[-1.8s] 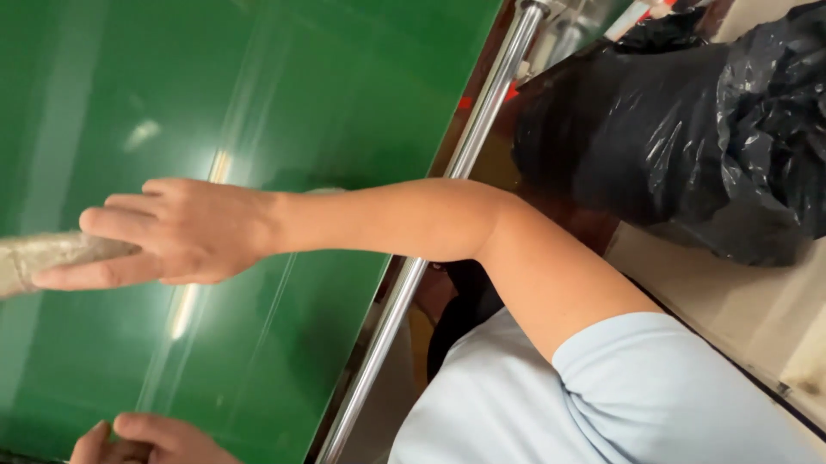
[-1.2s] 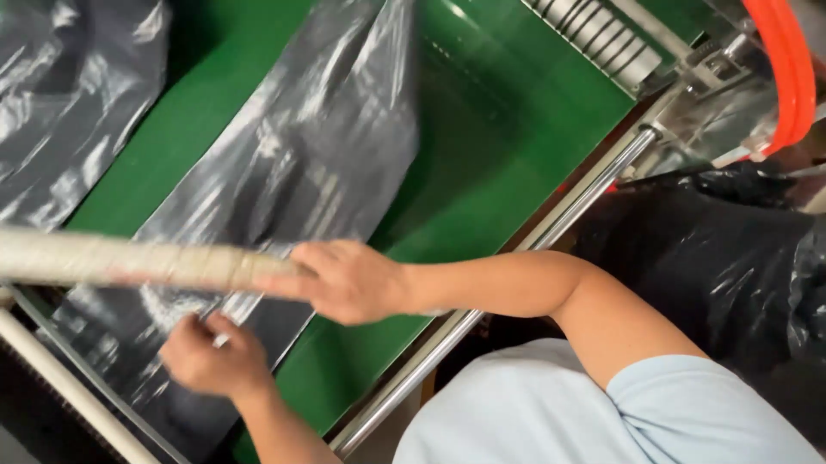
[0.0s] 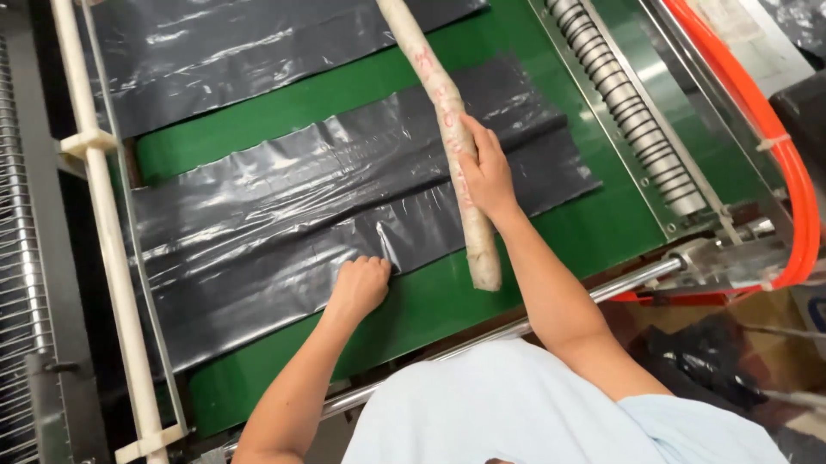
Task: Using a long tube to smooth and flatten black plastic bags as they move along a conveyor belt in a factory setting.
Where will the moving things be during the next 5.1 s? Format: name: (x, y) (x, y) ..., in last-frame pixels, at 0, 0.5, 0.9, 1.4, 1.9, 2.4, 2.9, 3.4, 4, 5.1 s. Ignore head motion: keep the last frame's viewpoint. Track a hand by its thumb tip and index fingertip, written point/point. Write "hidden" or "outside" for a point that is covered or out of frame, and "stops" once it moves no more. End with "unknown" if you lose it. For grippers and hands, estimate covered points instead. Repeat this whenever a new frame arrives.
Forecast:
long tape-wrapped cream tube: (441, 101) (307, 131) (168, 185) (441, 96) (421, 93) (186, 196) (424, 107) (450, 103) (446, 55) (461, 91)
left hand: (377, 281)/(378, 275) (324, 233)/(299, 223) (270, 245)/(235, 228) (350, 256)/(326, 232) (339, 240)/(313, 215) (256, 258)/(225, 230) (325, 237)/(295, 219) (357, 257)/(336, 242) (299, 227)/(284, 221) (351, 259)/(334, 240)
right hand: (466, 157)/(462, 114) (394, 222)/(379, 186) (357, 281)/(328, 254) (459, 162)/(459, 127) (443, 168)/(440, 128) (373, 287)/(342, 263) (443, 171)/(443, 134) (466, 158)/(467, 129) (461, 158)/(467, 122) (472, 161)/(474, 125)

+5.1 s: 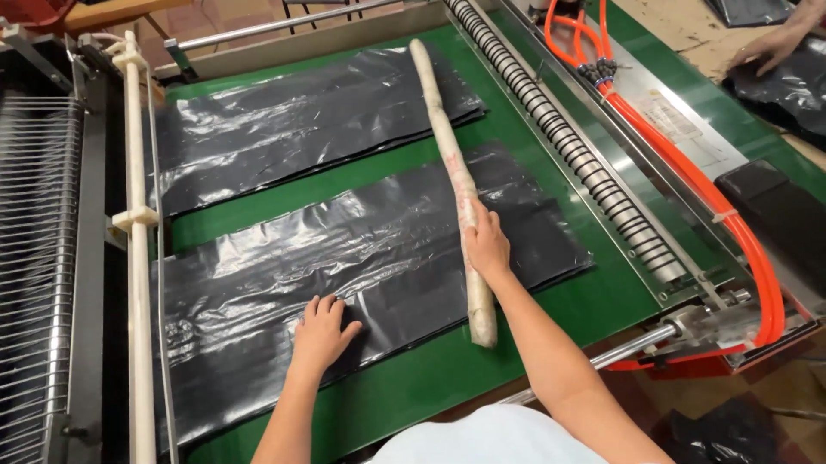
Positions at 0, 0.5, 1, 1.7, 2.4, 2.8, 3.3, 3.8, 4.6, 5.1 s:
long tape-wrapped cream tube: (458, 174) (302, 193) (351, 217) (439, 167) (203, 253) (428, 191) (469, 178) (215, 250) (458, 176) (438, 168)
left hand: (359, 324)/(342, 306) (286, 288)/(259, 278) (296, 295)/(277, 282) (372, 335)/(360, 316) (258, 291)/(231, 286) (322, 308)/(297, 286) (361, 328)/(344, 302) (275, 296)/(273, 293) (347, 319)/(333, 293) (344, 313)/(330, 291)
right hand: (471, 232)/(471, 202) (403, 289)/(389, 259) (410, 274)/(399, 244) (461, 234)/(459, 202) (383, 329)/(355, 309) (447, 240)/(446, 213) (473, 227)/(477, 198) (393, 319)/(370, 297) (471, 230)/(473, 199) (454, 235)/(454, 200)

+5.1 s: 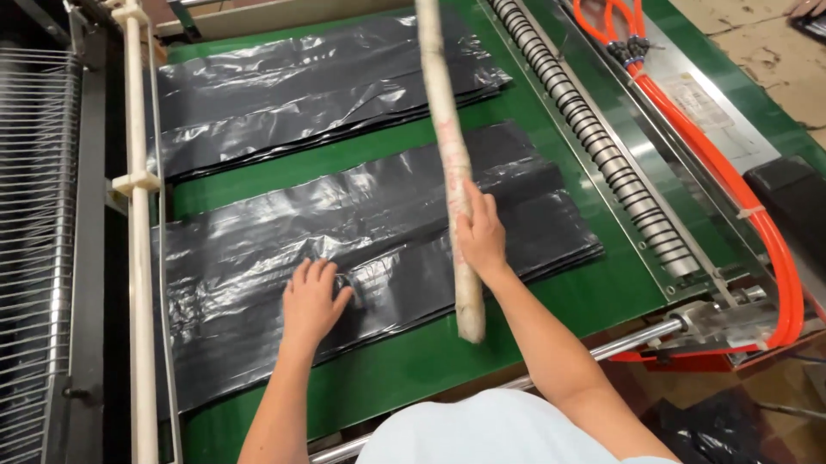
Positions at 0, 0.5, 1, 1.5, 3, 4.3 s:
long tape-wrapped cream tube: (450, 148) (227, 245) (398, 176) (461, 156) (470, 157) (365, 194)
left hand: (347, 292)/(333, 269) (248, 274)/(227, 265) (328, 283)/(309, 263) (364, 309)/(350, 285) (361, 307)/(343, 276) (327, 287)/(301, 260)
right hand: (463, 218)/(466, 182) (383, 318)/(358, 288) (432, 243)/(427, 209) (468, 217)/(474, 186) (474, 213)/(482, 185) (416, 259)/(406, 231)

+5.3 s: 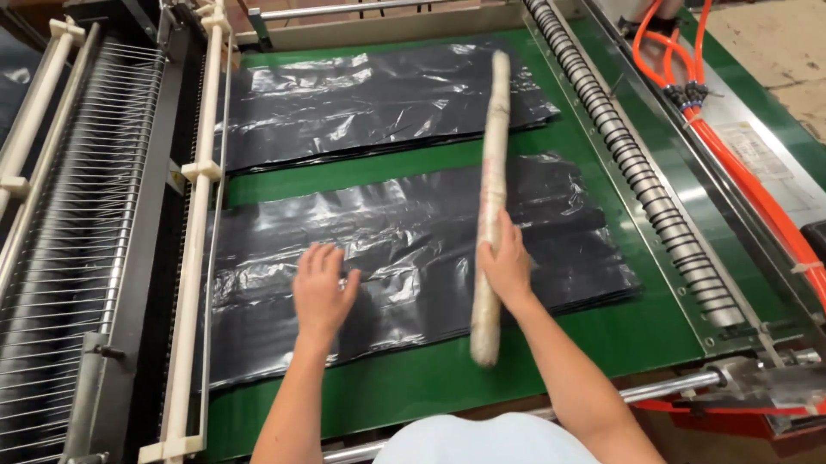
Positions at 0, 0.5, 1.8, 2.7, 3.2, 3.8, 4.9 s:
long tape-wrapped cream tube: (493, 191) (294, 229) (381, 187) (326, 231) (516, 193) (513, 193) (246, 243)
left hand: (353, 273)/(340, 253) (310, 261)/(288, 247) (332, 266)/(329, 262) (318, 270)/(303, 255) (398, 326)/(392, 294) (403, 337)/(395, 307) (285, 296)/(265, 269)
right hand: (485, 246)/(503, 211) (412, 331)/(394, 293) (428, 298)/(437, 254) (401, 312)/(388, 282) (509, 246)/(522, 219) (511, 245)/(527, 218) (396, 355)/(373, 325)

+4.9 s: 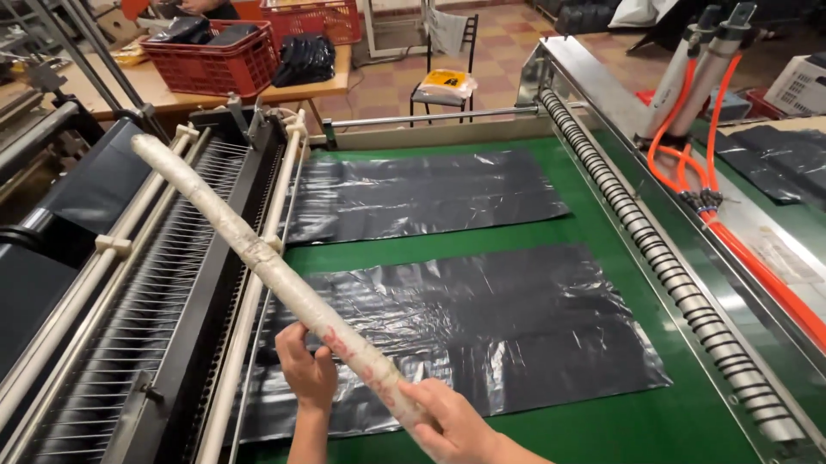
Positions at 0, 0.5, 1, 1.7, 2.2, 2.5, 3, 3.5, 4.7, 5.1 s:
long tape-wrapped cream tube: (299, 299) (490, 291) (543, 277) (319, 308) (525, 286) (536, 286) (468, 260) (322, 335) (436, 269) (356, 339)
left hand: (325, 351)/(310, 326) (392, 356)/(375, 336) (407, 381)/(391, 347) (337, 331)/(304, 310) (399, 366)/(381, 335) (407, 378)/(393, 347) (373, 339)/(355, 314) (342, 333)/(326, 315) (376, 353)/(362, 326) (328, 332)/(302, 326)
right hand: (420, 422)/(400, 387) (503, 335)/(508, 308) (542, 320)/(552, 297) (433, 407)/(414, 371) (528, 325)/(537, 296) (543, 321)/(546, 310) (500, 339)/(498, 308) (442, 402)/(422, 378) (481, 349)/(470, 318) (444, 406)/(426, 376)

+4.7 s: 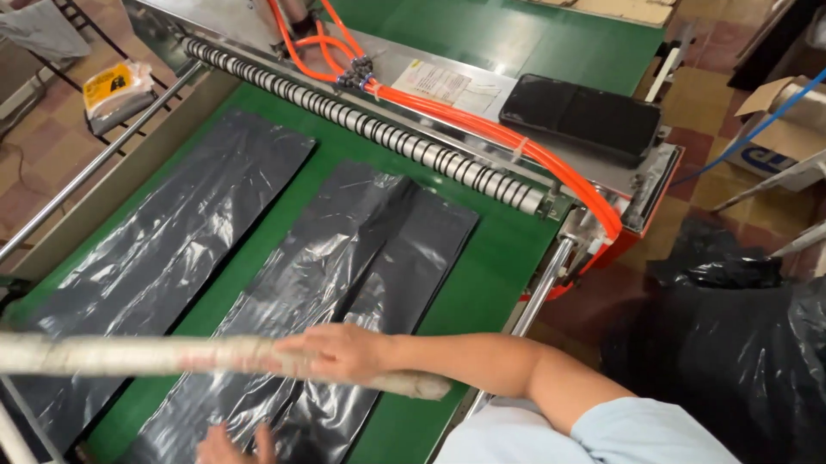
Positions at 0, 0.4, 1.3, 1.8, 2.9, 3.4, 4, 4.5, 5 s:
long tape-wrapped cream tube: (187, 356) outside (311, 237) outside (317, 232) (147, 391) (287, 265) (286, 234) outside
left hand: (261, 429)/(223, 427) outside (300, 418)/(267, 413) outside (309, 417)/(276, 405) outside (255, 440)/(217, 439) (316, 418)/(296, 412) outside
right hand: (303, 367)/(274, 349) (320, 439)/(278, 444) (352, 262)/(341, 239) (323, 438)/(283, 438) (365, 268)/(348, 248) (317, 393)/(289, 379) (338, 300)/(331, 282) (347, 281)/(322, 253) (323, 363)/(313, 365)

